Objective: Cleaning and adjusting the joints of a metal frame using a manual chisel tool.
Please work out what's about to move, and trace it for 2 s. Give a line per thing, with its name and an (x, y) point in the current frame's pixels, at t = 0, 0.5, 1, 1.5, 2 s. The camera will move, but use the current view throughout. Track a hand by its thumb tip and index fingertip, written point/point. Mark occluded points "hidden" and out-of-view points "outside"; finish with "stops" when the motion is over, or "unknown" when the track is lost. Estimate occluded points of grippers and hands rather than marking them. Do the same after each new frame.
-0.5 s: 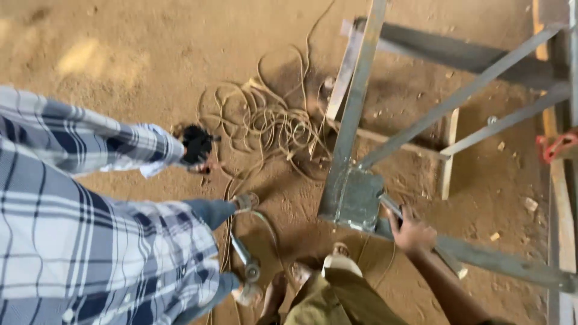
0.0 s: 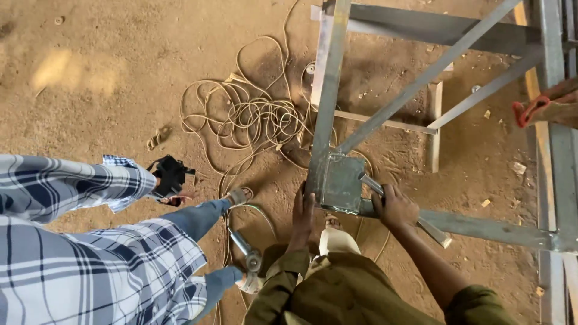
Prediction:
metal chisel bar: (406, 210) (395, 214) (410, 210) (396, 197) (394, 198)
right hand: (373, 196)/(384, 193) (346, 198)/(355, 191) (378, 196)/(384, 190) stops

